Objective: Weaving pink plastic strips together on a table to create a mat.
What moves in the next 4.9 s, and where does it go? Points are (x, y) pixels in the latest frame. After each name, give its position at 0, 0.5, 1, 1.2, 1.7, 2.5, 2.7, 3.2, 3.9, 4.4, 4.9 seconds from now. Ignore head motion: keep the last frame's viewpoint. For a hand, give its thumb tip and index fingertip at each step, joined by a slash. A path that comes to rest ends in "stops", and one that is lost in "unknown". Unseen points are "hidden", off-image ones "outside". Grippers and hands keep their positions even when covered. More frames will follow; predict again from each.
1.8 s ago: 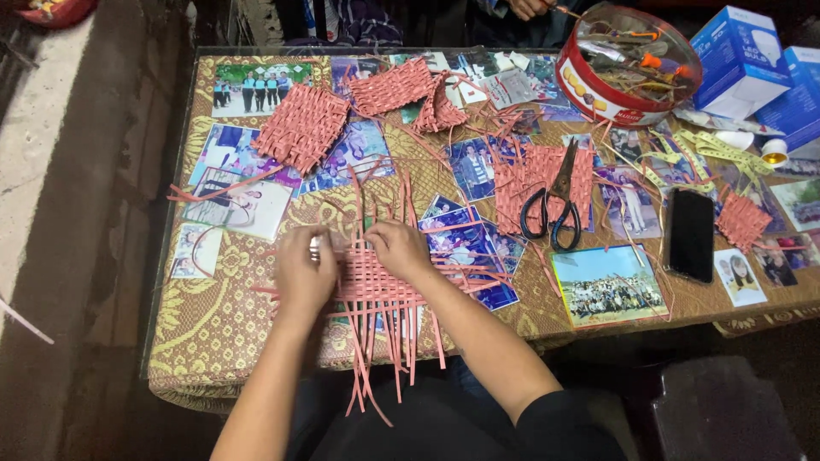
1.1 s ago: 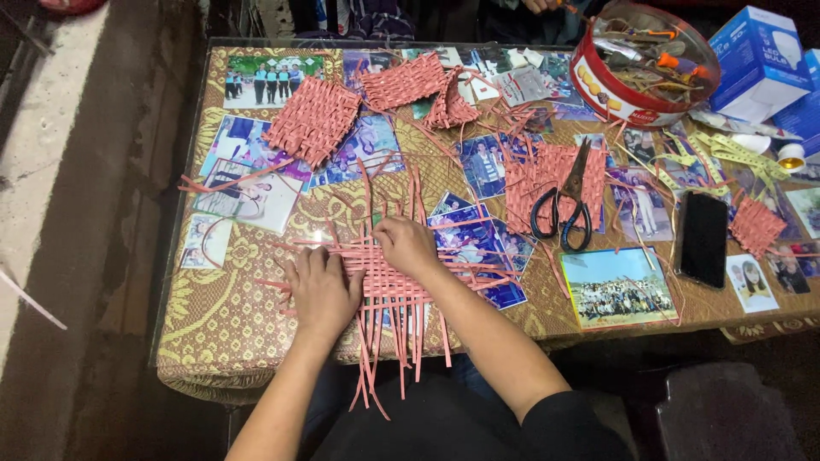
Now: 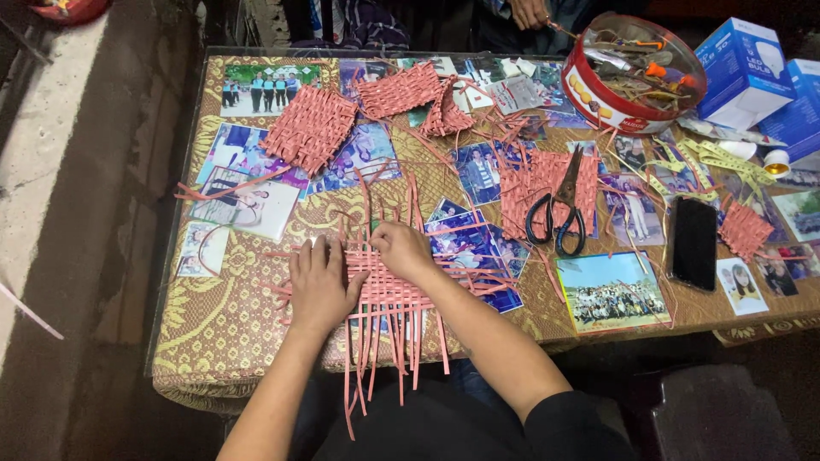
partly woven pink mat with loose strip ends: (379, 279) (382, 280) (380, 280) (381, 281) (381, 281) (400, 279) stops
left hand: (370, 274)/(337, 242) (366, 271)/(345, 246) (364, 274)/(355, 247) (363, 272)/(355, 242) (361, 275)/(357, 236) (366, 287)/(369, 269) (367, 281)/(367, 273) (379, 275)/(365, 248) stops
right hand: (374, 245)/(371, 245) (374, 245)/(372, 244) (374, 246)/(371, 245) (373, 246)/(369, 244) (373, 244)/(371, 244) (431, 225)/(428, 221) (430, 233)/(428, 231) (442, 228)/(439, 230) (438, 232)/(436, 233) (431, 235)/(433, 244) (439, 236)/(439, 241)

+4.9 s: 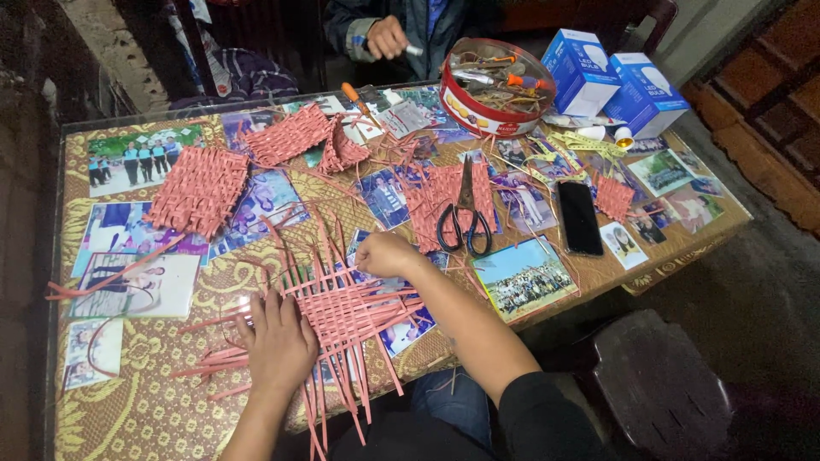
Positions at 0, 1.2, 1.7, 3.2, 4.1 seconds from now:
partly woven pink mat with loose strip ends: (333, 316) (331, 318) (324, 316) (325, 317) (306, 320)
left hand: (304, 321)/(291, 298) (311, 308)/(299, 285) (312, 309)/(301, 288) (314, 311)/(304, 297) (280, 370)/(265, 362)
right hand: (358, 267)/(360, 272) (349, 274)/(349, 275) (335, 290)/(330, 281) (331, 298)/(326, 290) (355, 284)/(352, 269)

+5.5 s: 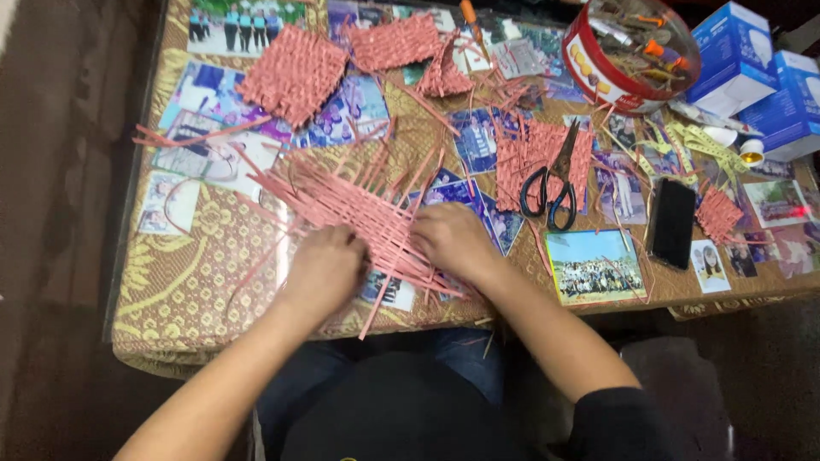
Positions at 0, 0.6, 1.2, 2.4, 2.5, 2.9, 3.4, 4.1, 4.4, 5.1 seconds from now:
partly woven pink mat with loose strip ends: (363, 223) (354, 214) (356, 214) (328, 220) (323, 219) (326, 227) (331, 227) (346, 226) stops
left hand: (360, 258)/(360, 251) (398, 274)/(382, 255) (390, 272)/(381, 262) (343, 243)/(310, 221) (342, 243)/(306, 220) (335, 237)/(313, 225) (336, 234)/(318, 225) (340, 229)/(325, 220) (345, 224)/(330, 219) (347, 219)/(332, 215)
right hand: (412, 239)/(410, 234) (402, 256)/(409, 246) (401, 250)/(402, 245) (335, 206)/(322, 192) (334, 207)/(324, 192) (332, 208)/(332, 197) (347, 200)/(342, 196) (352, 189)/(348, 190) (341, 193)/(335, 192) (345, 197)/(336, 196)

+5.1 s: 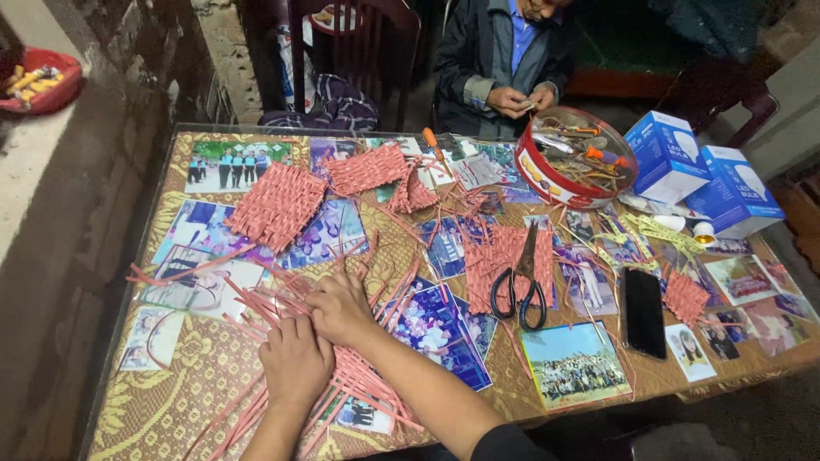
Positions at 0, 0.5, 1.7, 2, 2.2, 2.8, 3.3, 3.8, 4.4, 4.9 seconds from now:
partly woven pink mat with loose strip ends: (320, 339) (322, 339) (354, 345) (359, 347) (357, 346) (348, 349) stops
single pink plastic strip: hidden hidden hidden hidden hidden hidden (601, 249) (643, 242) (484, 323) (340, 399)
left hand: (321, 333)/(307, 330) (323, 337)/(309, 330) (356, 368)/(360, 323) (360, 363)/(355, 323) (361, 365)/(355, 324) (367, 365)/(355, 326) (367, 368)/(355, 329) (367, 369)/(355, 329) (417, 376)/(407, 332) (285, 371)/(322, 372)
right hand: (321, 310)/(312, 308) (321, 309)/(322, 301) (614, 340)/(610, 335) (576, 309)/(583, 301) (585, 275)/(581, 271) (570, 276)/(577, 257) (597, 261)/(603, 261) (656, 230)/(653, 238) (500, 318)/(497, 326) (411, 425)/(405, 416)

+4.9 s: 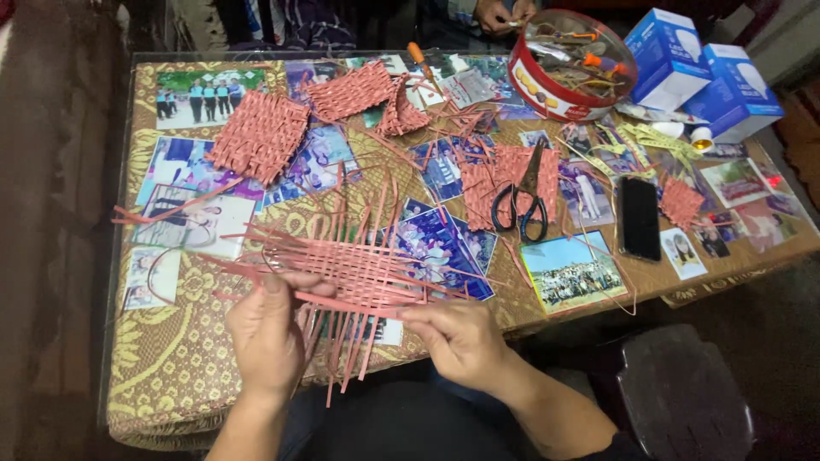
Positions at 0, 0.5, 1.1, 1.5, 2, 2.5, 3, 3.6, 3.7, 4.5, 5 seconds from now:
single pink plastic strip: (336, 303) (261, 284) (389, 307) (449, 249) (475, 235) (433, 228) (399, 224) (392, 226) (389, 226) (382, 222) (377, 221)
left hand: (275, 278)/(314, 280) (261, 267)/(294, 287) (405, 300)/(418, 297) (377, 248)/(374, 233) (388, 301)/(380, 254) (389, 283)/(363, 238) (379, 264)/(365, 242) (380, 264)/(364, 244) (380, 265)/(364, 245) (381, 263)/(358, 236) (380, 257)/(361, 239)
right hand: (409, 323)/(402, 316) (450, 342)/(441, 336) (427, 361)/(408, 298) (488, 281)/(469, 266) (485, 262)/(466, 256) (395, 242)/(384, 237) (397, 235)/(389, 226) (394, 230)/(392, 233) (391, 227)/(393, 229) (386, 227)/(379, 224) (379, 225)/(378, 224)

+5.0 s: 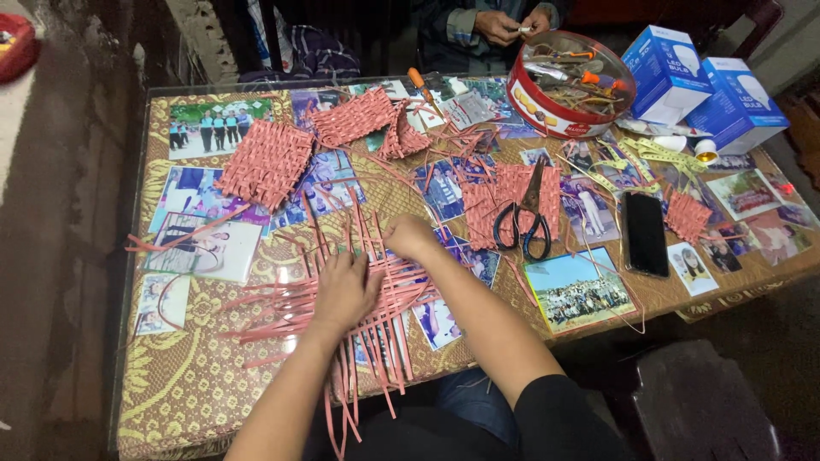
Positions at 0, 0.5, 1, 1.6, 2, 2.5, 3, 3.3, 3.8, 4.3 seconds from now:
single pink plastic strip: (383, 239) (382, 241) (382, 237) (376, 240) (374, 242) (386, 245) (375, 251) (378, 255) (393, 259) (394, 260)
left hand: (385, 275)/(368, 257) (368, 253)/(363, 240) (372, 258)/(365, 239) (366, 256)/(363, 237) (363, 248)/(359, 248) (358, 248)/(356, 254) (351, 249)/(352, 255) (351, 248)/(351, 255) (363, 264)/(359, 265) (365, 261)/(356, 263)
right hand: (385, 243)/(384, 242) (389, 243)/(382, 239) (384, 242)/(378, 240) (383, 241)/(376, 239) (378, 243)/(373, 238) (403, 243)/(404, 248) (384, 237)/(379, 234) (363, 254)/(358, 252) (369, 249)/(365, 247) (369, 249)/(366, 248)

